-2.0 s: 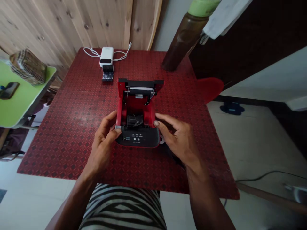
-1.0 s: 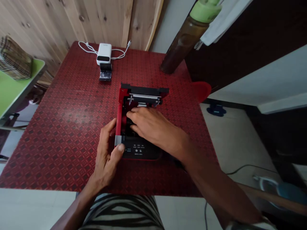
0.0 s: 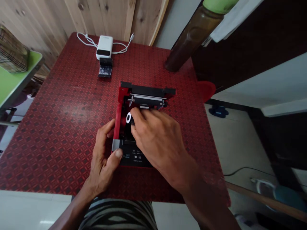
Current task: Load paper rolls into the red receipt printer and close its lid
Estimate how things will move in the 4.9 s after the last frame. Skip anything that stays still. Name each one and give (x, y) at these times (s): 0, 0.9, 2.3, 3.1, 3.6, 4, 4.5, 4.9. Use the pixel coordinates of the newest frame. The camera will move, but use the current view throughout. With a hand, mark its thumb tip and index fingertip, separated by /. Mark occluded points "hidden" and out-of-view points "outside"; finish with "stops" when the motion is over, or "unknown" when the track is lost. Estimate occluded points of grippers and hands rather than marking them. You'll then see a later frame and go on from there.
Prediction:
black paper roll with white end: (131, 119) (165, 118) stops
black paper roll with white end: (165, 150) (165, 150) (133, 125) (135, 129) hidden hidden hidden hidden
left hand: (120, 148)/(117, 121) (119, 145)/(115, 119) (120, 147)/(115, 121) (122, 107)/(114, 81) (122, 127)/(112, 110) (124, 129)/(119, 112) (117, 141)/(114, 122) (118, 140)/(115, 122)
right hand: (137, 120)/(129, 120) (156, 120)/(159, 114) (141, 124)/(131, 126) (143, 137)/(137, 144) (146, 147)/(137, 149) (144, 146)/(137, 148) (162, 159)/(158, 144) (159, 161)/(155, 144)

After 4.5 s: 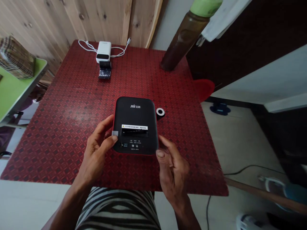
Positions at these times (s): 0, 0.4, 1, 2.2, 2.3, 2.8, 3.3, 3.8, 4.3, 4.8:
black paper roll with white end: (160, 113) (160, 113) (160, 113) (160, 113) (160, 113) (160, 113) (159, 113) (171, 126) (130, 120) (130, 119)
black paper roll with white end: hidden hidden (133, 123) (181, 127) (189, 131) (158, 136) stops
right hand: (158, 148)/(155, 135) (155, 150)/(152, 136) (162, 149)/(154, 136) (170, 134)/(171, 122) (179, 136)/(183, 125) (159, 145)/(153, 132) (152, 117)/(155, 111) (163, 133)/(159, 122) (137, 120)/(130, 122) (134, 120)/(125, 119)

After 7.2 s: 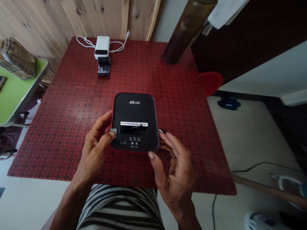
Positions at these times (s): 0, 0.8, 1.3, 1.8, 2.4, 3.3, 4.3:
black paper roll with white end: (132, 116) (132, 116) (128, 115) (149, 112) (158, 110) stops
black paper roll with white end: (162, 132) (162, 132) (162, 132) (162, 132) (162, 132) (190, 133) (131, 118)
right hand: (151, 152)/(166, 132) (157, 131)/(150, 123) (134, 111)/(126, 112) (152, 116)/(147, 109) (151, 113)/(152, 109) (188, 139)/(178, 124) (136, 114)/(131, 121)

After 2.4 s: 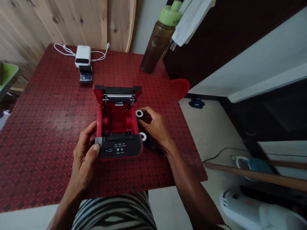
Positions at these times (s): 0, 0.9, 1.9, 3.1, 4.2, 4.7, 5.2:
black paper roll with white end: (143, 137) (166, 133) (116, 125) hidden hidden hidden (116, 125)
right hand: (135, 119)/(135, 114) (165, 139)/(156, 127) (121, 120)/(116, 128) (131, 142)/(122, 145) (140, 154)/(140, 138) (136, 155)/(139, 140) (139, 155)/(141, 138)

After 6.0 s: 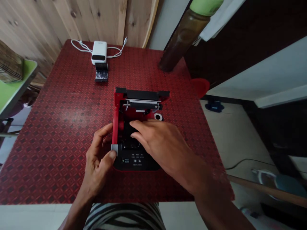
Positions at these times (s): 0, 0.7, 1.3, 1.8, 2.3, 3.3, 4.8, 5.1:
black paper roll with white end: (158, 118) (158, 118) (158, 118) (158, 118) (167, 115) (130, 127) hidden hidden
black paper roll with white end: (130, 129) (146, 131) (176, 143) (163, 144) stops
left hand: (116, 147)/(113, 125) (115, 147)/(112, 125) (115, 145)/(111, 125) (115, 145)/(110, 125) (115, 146)/(111, 125) (115, 148)/(113, 126) (124, 135)/(116, 116) (123, 134)/(117, 116)
right hand: (135, 131)/(129, 131) (146, 134)/(141, 127) (172, 147)/(167, 141) (177, 144)/(167, 135) (158, 119)/(157, 112) (136, 129)/(129, 133) (143, 156)/(137, 152) (141, 157)/(136, 151)

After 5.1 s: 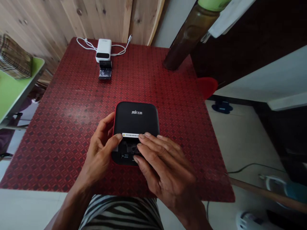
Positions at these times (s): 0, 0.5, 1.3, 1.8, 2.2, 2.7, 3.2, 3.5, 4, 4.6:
black paper roll with white end: hidden hidden hidden (133, 132) (130, 125) (157, 123) (159, 114) stops
left hand: (123, 130)/(118, 113) (116, 139)/(114, 120) (118, 137)/(115, 119) (115, 141)/(114, 121) (114, 142)/(114, 121) (115, 141)/(115, 121) stops
right hand: (140, 153)/(134, 147) (154, 167)/(165, 151) (149, 163)/(169, 147) (151, 133)/(137, 131) (133, 125)/(128, 125) (158, 128)/(156, 119) (153, 117)/(154, 113) (155, 120)/(152, 113) (162, 145)/(156, 137) (159, 150)/(164, 137)

